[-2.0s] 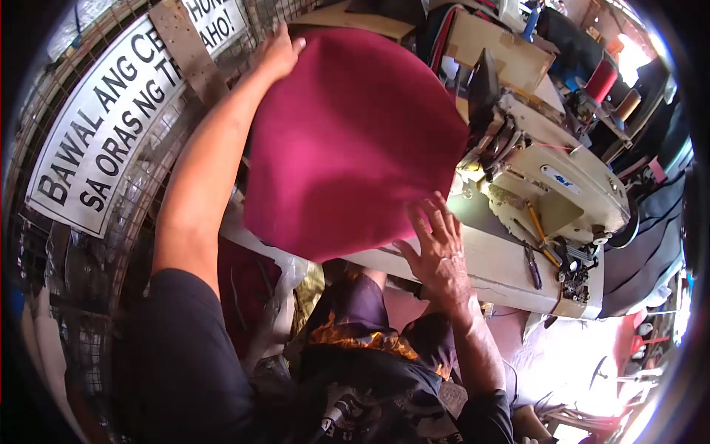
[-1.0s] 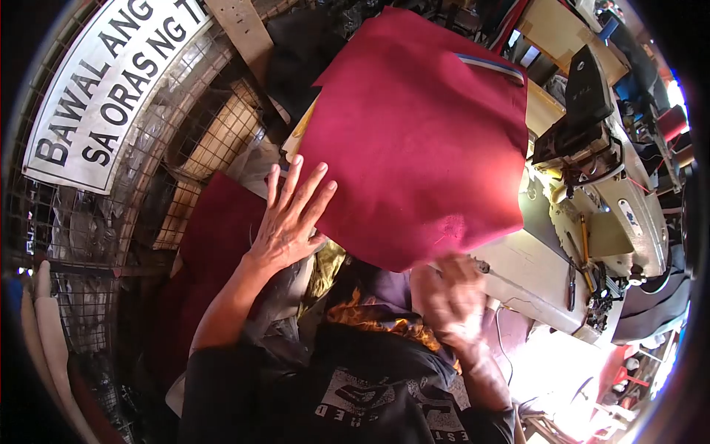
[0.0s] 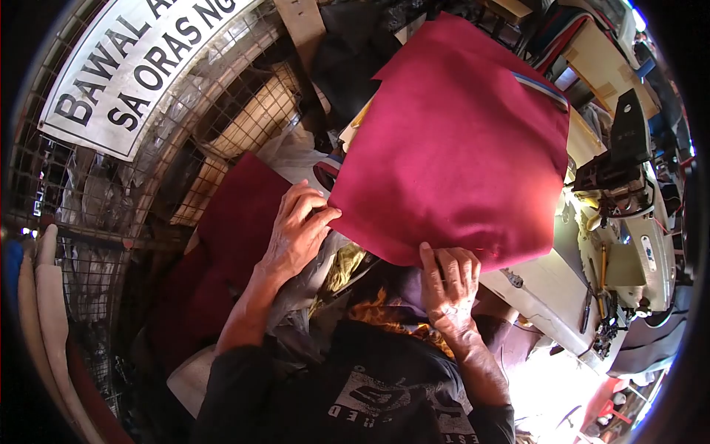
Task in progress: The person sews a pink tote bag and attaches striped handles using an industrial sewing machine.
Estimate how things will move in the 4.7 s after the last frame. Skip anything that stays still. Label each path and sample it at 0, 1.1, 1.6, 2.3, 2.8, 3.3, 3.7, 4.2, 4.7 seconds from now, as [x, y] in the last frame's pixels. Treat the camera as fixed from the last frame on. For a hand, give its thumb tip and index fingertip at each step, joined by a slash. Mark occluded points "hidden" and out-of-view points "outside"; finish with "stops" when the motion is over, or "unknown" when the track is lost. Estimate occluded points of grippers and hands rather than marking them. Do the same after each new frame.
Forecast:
pink bag panel with striped handle: [449, 172] [437, 178] [429, 174] [428, 168] [474, 138] [508, 130] outside [462, 198] [484, 202]
left hand: [327, 226]/[338, 214] [323, 234]/[328, 213] [321, 236]/[325, 220] [315, 204]/[312, 185] [353, 169]/[364, 138] [291, 9]/outside unknown
right hand: [427, 272]/[425, 245] [394, 274]/[389, 251] [392, 270]/[387, 252] [408, 250]/[401, 218] [449, 233]/[468, 207] [511, 237]/[537, 207] unknown

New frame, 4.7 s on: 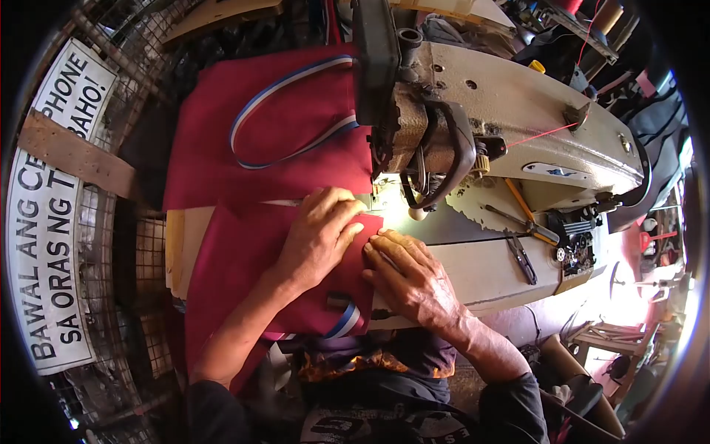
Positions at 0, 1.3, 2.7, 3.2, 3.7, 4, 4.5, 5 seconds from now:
pink bag panel with striped handle: [277, 272] [286, 282] [292, 290] [290, 291] [291, 285] [311, 311] [297, 288] [305, 336]
left hand: [359, 229]/[365, 209] [361, 230]/[369, 209] [365, 218]/[369, 193] [365, 226]/[369, 199] [365, 214]/[371, 187] [334, 299]/[338, 277] [303, 352]/[301, 345] [200, 332]/[199, 322]
right hand: [370, 276]/[372, 248] [375, 255]/[379, 212] [543, 246]/[566, 230] [545, 247]/[564, 231] [490, 307]/[500, 300] [376, 368]/[385, 349] [375, 377]/[367, 361] [391, 401]/[385, 398]

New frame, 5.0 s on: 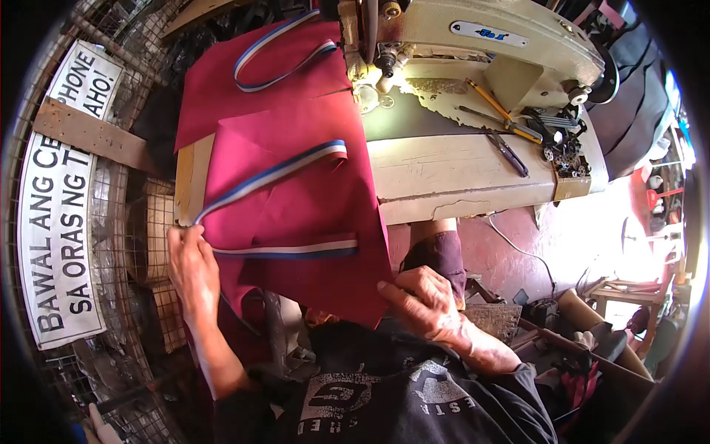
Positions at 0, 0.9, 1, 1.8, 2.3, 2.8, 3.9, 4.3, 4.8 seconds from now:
pink bag panel with striped handle: [294, 205] [204, 179] [200, 178] [183, 175] [179, 176] [183, 183] [174, 197] [177, 219] [245, 211]
left hand: [200, 236]/[200, 226] [133, 124]/[145, 124] [131, 125]/[144, 125] [115, 109]/[129, 95] [118, 112]/[133, 103] [113, 119]/[131, 107] [117, 153]/[125, 151] [162, 202]/[137, 160] [241, 290]/[246, 271]
right hand: [393, 300]/[383, 284] [186, 109]/[187, 100] [178, 114]/[180, 103] [169, 98]/[161, 101] [171, 95]/[163, 105] [153, 107]/[161, 121] [155, 135]/[158, 125] [161, 158]/[150, 143] [371, 316]/[352, 303]

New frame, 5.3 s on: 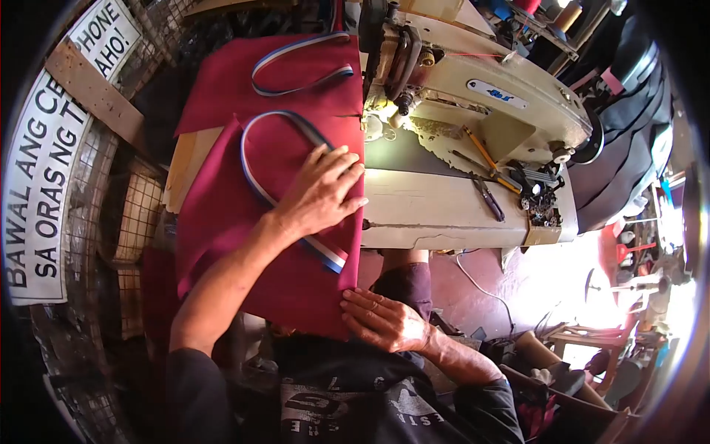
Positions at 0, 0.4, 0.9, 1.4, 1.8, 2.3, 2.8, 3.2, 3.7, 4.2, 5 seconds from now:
pink bag panel with striped handle: [277, 222] [279, 229] [282, 216] [281, 213] [281, 196] [282, 175] stops
left hand: [362, 200]/[364, 168] [358, 201]/[360, 165] [362, 189]/[360, 154] [360, 188]/[356, 155] [357, 163]/[357, 132] [356, 139]/[354, 113] [360, 162]/[366, 149] [372, 176]/[354, 167] [362, 189]/[366, 177] [364, 184]/[365, 162] [364, 187]/[365, 160]
right hand: [365, 331]/[350, 314] [374, 338]/[358, 314] [377, 320]/[365, 298] [377, 310]/[366, 288] [370, 273]/[366, 260] [370, 243]/[364, 227] [370, 246]/[364, 230] [371, 245]/[366, 230] [373, 252]/[363, 232] [373, 253]/[361, 234] [487, 202]/[484, 185]

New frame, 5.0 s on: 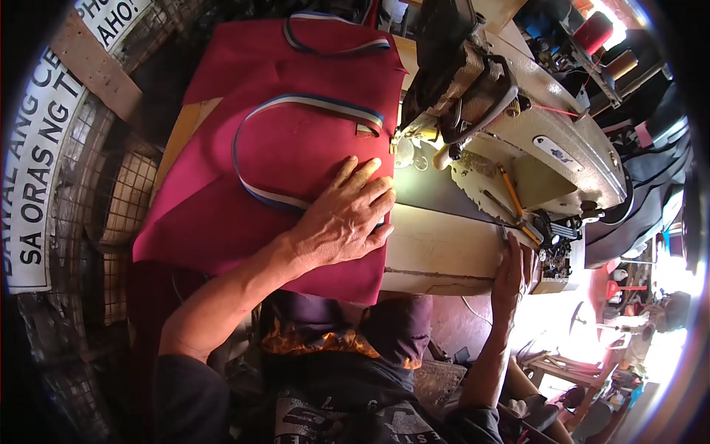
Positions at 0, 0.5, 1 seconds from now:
left hand: [385, 225]/[391, 195] [389, 222]/[392, 191] [386, 73]/[388, 61]
right hand: [509, 253]/[510, 235] [514, 251]/[515, 228] [449, 121]/[444, 107]

